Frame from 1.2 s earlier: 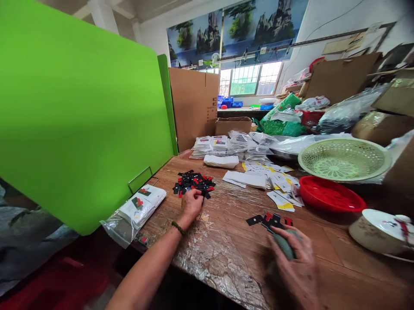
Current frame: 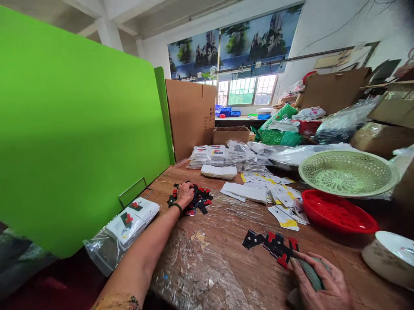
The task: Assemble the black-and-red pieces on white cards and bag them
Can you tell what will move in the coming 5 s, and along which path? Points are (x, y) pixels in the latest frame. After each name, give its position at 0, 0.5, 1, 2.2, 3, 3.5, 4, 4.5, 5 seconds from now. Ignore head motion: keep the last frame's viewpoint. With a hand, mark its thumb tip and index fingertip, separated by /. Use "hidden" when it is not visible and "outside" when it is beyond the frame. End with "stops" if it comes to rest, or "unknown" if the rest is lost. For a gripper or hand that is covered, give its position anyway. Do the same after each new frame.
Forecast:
grey-green cloth: (310, 276) (248, 257) (306, 275) (271, 279) (306, 288) (268, 268) (324, 288) (289, 288) (278, 273)
black-and-red piece: hidden (229, 245) (254, 240) hidden hidden hidden hidden hidden hidden
black-and-red piece: hidden hidden hidden hidden hidden hidden hidden (189, 210) (258, 238)
left hand: (192, 191)/(195, 189) (227, 241)/(222, 237) (253, 231)/(249, 230) (246, 242)/(238, 241) (187, 203)/(193, 202) (253, 284)/(255, 274) (216, 221)/(221, 217) (190, 220)/(193, 215) (256, 240)/(243, 236)
right hand: (294, 261)/(294, 254) (237, 254)/(240, 233) (290, 265)/(291, 250) (251, 265)/(246, 246) (294, 276)/(295, 260) (260, 251)/(260, 241) (308, 271)/(309, 261) (277, 273)/(275, 256) (274, 270)/(266, 242)

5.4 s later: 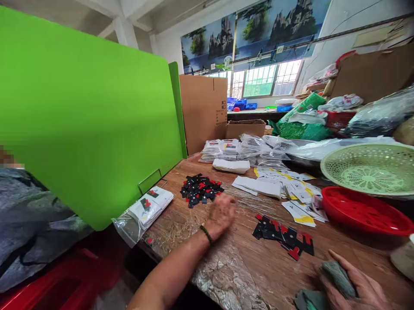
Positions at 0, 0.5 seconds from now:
grey-green cloth: (335, 281) (322, 278)
left hand: (233, 209)/(237, 205) (192, 200)/(194, 194)
right hand: (324, 269)/(330, 254) (307, 265)/(313, 253)

